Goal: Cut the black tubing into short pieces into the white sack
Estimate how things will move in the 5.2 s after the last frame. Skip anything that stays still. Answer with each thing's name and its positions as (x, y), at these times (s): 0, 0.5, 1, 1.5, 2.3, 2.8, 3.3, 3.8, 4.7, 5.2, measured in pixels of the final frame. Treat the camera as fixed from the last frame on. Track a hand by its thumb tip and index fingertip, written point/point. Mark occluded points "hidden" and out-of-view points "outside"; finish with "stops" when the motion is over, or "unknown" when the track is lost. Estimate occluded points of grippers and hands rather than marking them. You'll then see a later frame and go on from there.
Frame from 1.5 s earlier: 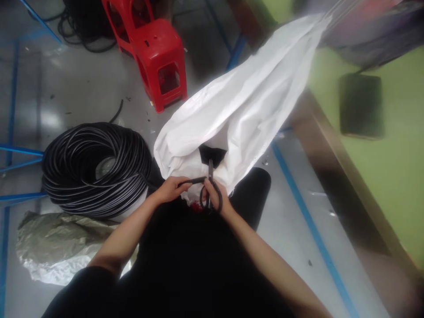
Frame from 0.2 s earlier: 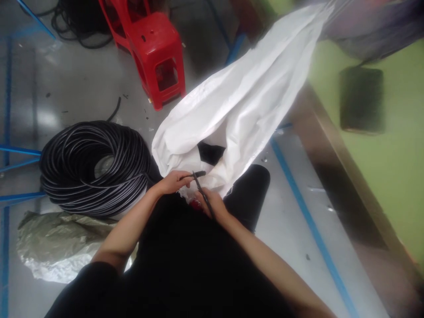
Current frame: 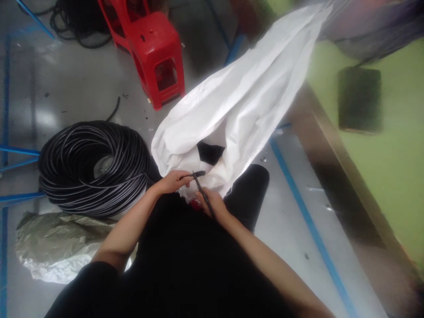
black-handled scissors: (203, 193) (207, 185) (210, 182) (201, 192) (206, 190) (212, 185) (203, 191) (202, 191) (206, 192) (209, 187)
long black tubing: (189, 177) (189, 179) (189, 178) (189, 176) (185, 172) (190, 184) (187, 169) (189, 174) (187, 177) (190, 185)
left hand: (193, 178)/(189, 187) (195, 183)/(199, 172) (189, 181)/(189, 185) (192, 177)/(190, 185) (188, 175)/(186, 181) (193, 189)/(195, 178) (188, 173)/(188, 175) (191, 177)/(187, 184) (192, 179)/(186, 186) (192, 189)/(195, 182)
right hand: (195, 192)/(197, 197) (198, 183)/(198, 187) (203, 177)/(201, 183) (194, 192)/(193, 185) (198, 188)/(201, 196) (203, 180)/(205, 189) (196, 191)/(195, 187) (195, 191)/(195, 192) (198, 189)/(199, 196) (200, 182)/(203, 192)

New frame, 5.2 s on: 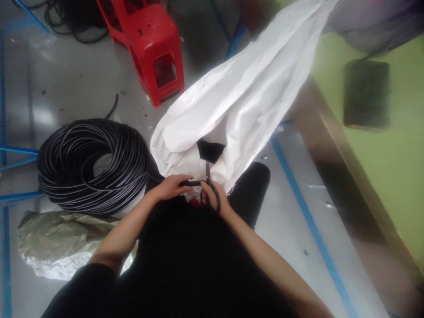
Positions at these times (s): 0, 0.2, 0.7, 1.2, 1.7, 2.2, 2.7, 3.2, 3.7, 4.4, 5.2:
black-handled scissors: (209, 185) (208, 183) (200, 190) (202, 192) (202, 192) (206, 184) (208, 185) (201, 192) (200, 193) (207, 183) (201, 189)
long black tubing: (189, 184) (188, 175) (189, 175) (190, 173) (191, 180) (189, 186) (186, 170) (190, 177) (186, 175) (189, 186) (191, 173)
left hand: (192, 188)/(195, 181) (187, 179)/(189, 179) (191, 177)/(190, 182) (193, 175)/(190, 182) (195, 182)/(193, 189) (196, 191)/(202, 174) (185, 175)/(184, 178) (192, 180)/(187, 187) (190, 179)/(184, 186) (196, 192)/(199, 173) (191, 177)/(189, 183)
right hand: (200, 181)/(203, 190) (202, 180)/(201, 187) (192, 190)/(192, 185) (196, 190)/(196, 195) (194, 190)/(193, 189) (197, 184)/(197, 188) (201, 182)/(198, 184) (193, 190)/(192, 189) (192, 193)/(194, 197) (198, 181)/(199, 183) (194, 190)/(192, 183)

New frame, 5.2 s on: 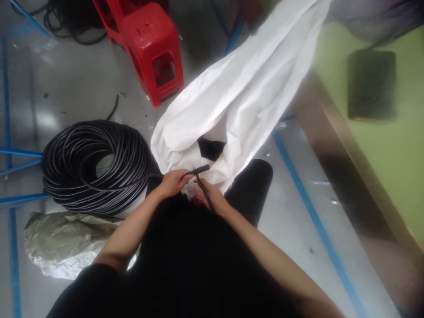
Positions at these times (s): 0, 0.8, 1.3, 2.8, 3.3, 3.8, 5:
black-handled scissors: (203, 188) (214, 184) (224, 178) (216, 178) (214, 177) (210, 177) (208, 180)
long black tubing: (191, 172) (197, 179) (198, 178) (202, 160) (195, 159) (195, 155) (197, 161)
left hand: (192, 176)/(190, 182) (204, 182)/(209, 170) (199, 181)/(200, 180) (201, 163)/(190, 173) (196, 160)/(189, 168) (196, 156)/(191, 155) (197, 165)/(191, 172)
right hand: (195, 188)/(193, 182) (207, 178)/(206, 185) (214, 169)/(212, 173) (208, 173)/(204, 180) (206, 171)/(209, 182) (204, 175)/(200, 176) (200, 177)/(201, 182)

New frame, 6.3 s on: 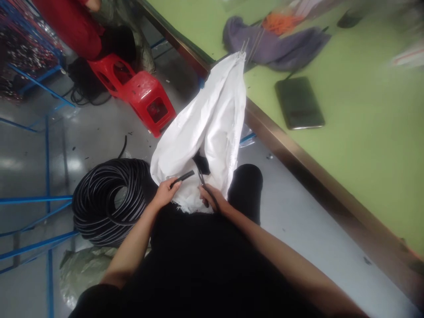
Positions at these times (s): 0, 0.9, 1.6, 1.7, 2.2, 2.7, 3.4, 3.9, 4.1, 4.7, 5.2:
black-handled scissors: (205, 189) (204, 194) (207, 190) (205, 191) (203, 196) (205, 193) (208, 191) (197, 196) (197, 195) (206, 196) (203, 190)
long black tubing: (182, 178) (188, 184) (188, 186) (185, 179) (192, 181) (188, 185) (191, 188) (180, 185) (183, 184) (192, 189) (187, 191)
left hand: (181, 183)/(182, 182) (193, 185)/(190, 191) (188, 188)/(189, 189) (184, 182)/(185, 184) (194, 183)/(193, 190) (191, 184)/(190, 192) (190, 191)/(192, 194) (181, 186)/(184, 191) (184, 186)/(187, 190) (195, 191)/(199, 191) (186, 193)/(188, 198)
right hand: (199, 188)/(198, 193) (196, 192)/(202, 201) (200, 186)/(201, 192) (199, 188)/(199, 193) (195, 193)/(195, 195) (198, 192)/(203, 200) (199, 184)/(200, 192) (187, 196)/(189, 191) (187, 194)/(191, 196) (197, 192)/(203, 199) (193, 185)/(199, 191)

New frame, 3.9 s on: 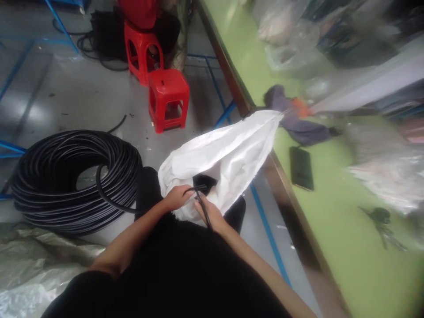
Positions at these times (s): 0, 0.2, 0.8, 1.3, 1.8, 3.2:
black-handled scissors: (202, 206) (203, 205) (210, 209) (211, 203) (205, 208) (197, 206)
long black tubing: (191, 190) (192, 190) (197, 198) (193, 198) (193, 192) (190, 207)
left hand: (193, 191)/(192, 197) (195, 192)/(193, 197) (200, 200)/(202, 202) (192, 199)/(190, 205) (195, 194)/(191, 201) (198, 215)/(192, 213)
right hand: (195, 203)/(194, 199) (196, 202)/(194, 203) (205, 203)/(203, 211) (206, 195)/(204, 202) (197, 204)/(196, 201) (194, 212)/(197, 200)

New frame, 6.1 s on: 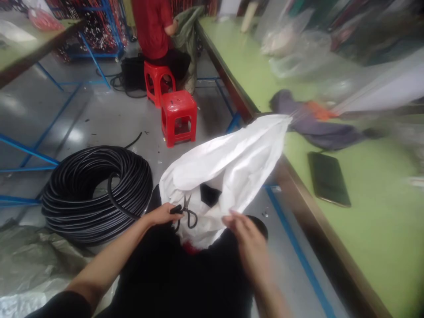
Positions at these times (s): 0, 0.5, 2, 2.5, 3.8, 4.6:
black-handled scissors: (185, 213) (200, 219) (213, 212) (200, 226) (205, 228) (198, 230)
long black tubing: (175, 210) (188, 217) (193, 194) (192, 201) (187, 205) (190, 207)
left hand: (183, 216)/(179, 220) (199, 223)/(193, 228) (189, 198)/(185, 207) (189, 203)/(188, 206) (186, 207)/(187, 206) (191, 211)/(192, 212)

